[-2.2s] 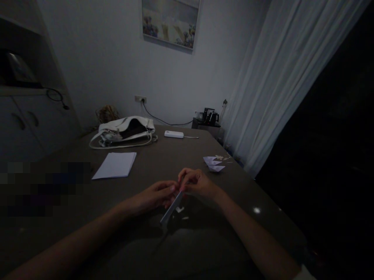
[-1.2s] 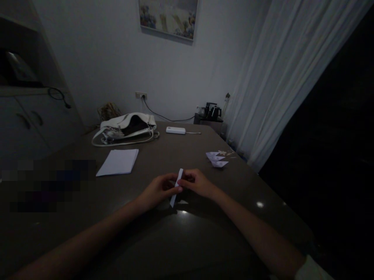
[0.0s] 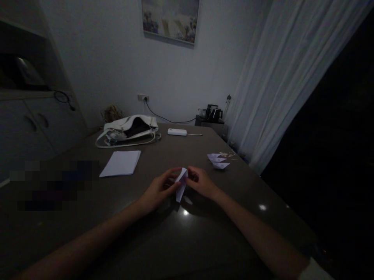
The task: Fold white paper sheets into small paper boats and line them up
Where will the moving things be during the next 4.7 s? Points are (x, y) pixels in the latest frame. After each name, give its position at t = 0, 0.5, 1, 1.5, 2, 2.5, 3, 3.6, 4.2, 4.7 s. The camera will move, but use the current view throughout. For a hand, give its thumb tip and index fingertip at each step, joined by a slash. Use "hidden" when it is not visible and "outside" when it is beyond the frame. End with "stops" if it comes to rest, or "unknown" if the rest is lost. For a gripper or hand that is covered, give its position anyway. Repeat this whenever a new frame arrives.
folded white paper sheet: (182, 184) (182, 182) (182, 184) (182, 184) (181, 178) (182, 172) (181, 184) (179, 188) (177, 189) (175, 186)
left hand: (181, 183)/(184, 172) (182, 187)/(183, 177) (180, 192)/(183, 177) (180, 192)/(186, 179) (179, 185)/(184, 176) (176, 183)/(184, 174) (179, 185)/(180, 181) (178, 186)/(177, 185) (181, 181)/(179, 182) (180, 178)/(175, 184)
right hand: (183, 179)/(185, 179) (182, 180)/(182, 175) (183, 190)/(184, 179) (183, 190)/(185, 175) (184, 181)/(187, 176) (184, 173)/(184, 172) (181, 183)/(185, 183) (180, 183)/(184, 185) (179, 184)/(182, 185) (185, 175)/(182, 179)

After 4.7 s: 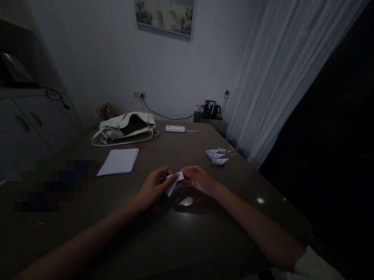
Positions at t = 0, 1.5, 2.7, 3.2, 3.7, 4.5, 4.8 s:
folded white paper sheet: (174, 182) (175, 186) (174, 189) (179, 183) (176, 169) (182, 184) (183, 180)
left hand: (179, 175)/(174, 180) (180, 184)/(175, 184) (176, 179)/(173, 182) (176, 173)/(173, 178) (168, 165)/(170, 168) (180, 185)/(180, 174) (179, 182)/(177, 181)
right hand: (184, 171)/(181, 175) (176, 189)/(177, 182) (176, 184)/(176, 182) (179, 177)/(184, 182) (186, 174)/(184, 167) (183, 183)/(179, 174) (181, 179)/(181, 176)

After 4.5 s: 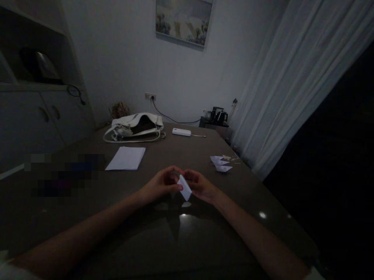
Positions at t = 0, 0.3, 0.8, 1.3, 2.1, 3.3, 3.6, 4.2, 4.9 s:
folded white paper sheet: (185, 187) (186, 184) (184, 182) (185, 183) (184, 184) (183, 173) (183, 173) (182, 170) (181, 186)
left hand: (183, 188)/(184, 177) (183, 185)/(180, 184) (181, 182)/(179, 184) (180, 178)/(177, 184) (180, 177)/(176, 184) (178, 171)/(173, 178) (177, 171)/(173, 177) (183, 178)/(179, 185) (183, 178)/(182, 187)
right hand: (186, 186)/(183, 177) (184, 182)/(184, 179) (184, 176)/(187, 181) (186, 173)/(188, 180) (182, 181)/(180, 185) (190, 168)/(188, 177) (183, 179)/(180, 185) (184, 174)/(183, 184) (179, 193)/(186, 201)

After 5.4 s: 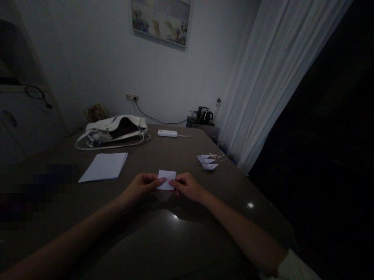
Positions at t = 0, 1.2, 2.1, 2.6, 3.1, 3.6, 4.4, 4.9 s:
folded white paper sheet: (167, 180) (167, 179) (162, 194) (160, 198) (162, 197) (167, 185) (167, 182) (166, 182)
left hand: (165, 181)/(164, 186) (169, 186)/(167, 190) (167, 181)/(162, 195) (168, 187)/(161, 200) (167, 183)/(153, 197) (166, 180)/(156, 198) (165, 182)/(161, 198) (168, 188)/(162, 203)
right hand: (168, 182)/(173, 192) (169, 181)/(173, 190) (165, 196)/(169, 202) (164, 194)/(168, 200) (165, 189)/(172, 196) (171, 178)/(176, 187) stops

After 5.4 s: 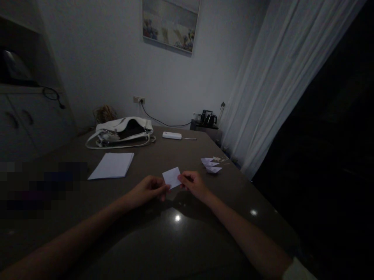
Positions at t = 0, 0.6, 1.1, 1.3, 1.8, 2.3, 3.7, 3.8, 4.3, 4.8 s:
folded white paper sheet: (172, 178) (174, 180) (174, 176) (171, 178) (171, 178) (171, 180) (169, 188) stops
left hand: (171, 186)/(167, 195) (169, 181)/(163, 189) (169, 182)/(167, 178) (169, 186)/(169, 180) (167, 183)/(168, 178) (168, 184)/(168, 179) (170, 183)/(169, 180) (170, 183)/(169, 182) stops
right hand: (178, 176)/(181, 185) (175, 184)/(176, 190) (176, 179)/(177, 189) (175, 181)/(173, 185) (178, 180)/(175, 174) (178, 180)/(175, 178) (174, 184)/(177, 183) (174, 184)/(177, 183) (174, 182)/(174, 179) (176, 180)/(176, 183)

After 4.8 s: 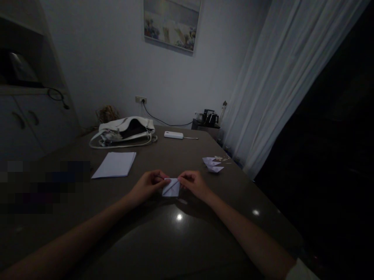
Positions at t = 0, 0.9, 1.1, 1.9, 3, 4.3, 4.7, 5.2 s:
folded white paper sheet: (171, 187) (172, 194) (171, 192) (170, 196) (175, 186) (173, 187) (175, 182) (174, 181)
left hand: (172, 181)/(169, 182) (172, 185)/(169, 187) (172, 184)/(169, 185) (173, 187)/(169, 188) (176, 182)/(173, 190) (175, 185)/(171, 194) (172, 180)/(169, 191) (171, 180)/(168, 191)
right hand: (177, 179)/(178, 182) (174, 187)/(178, 193) (173, 188)/(175, 192) (173, 188)/(175, 195) (177, 179)/(180, 186) (175, 181)/(179, 187) (179, 177)/(182, 183) (177, 176)/(178, 177)

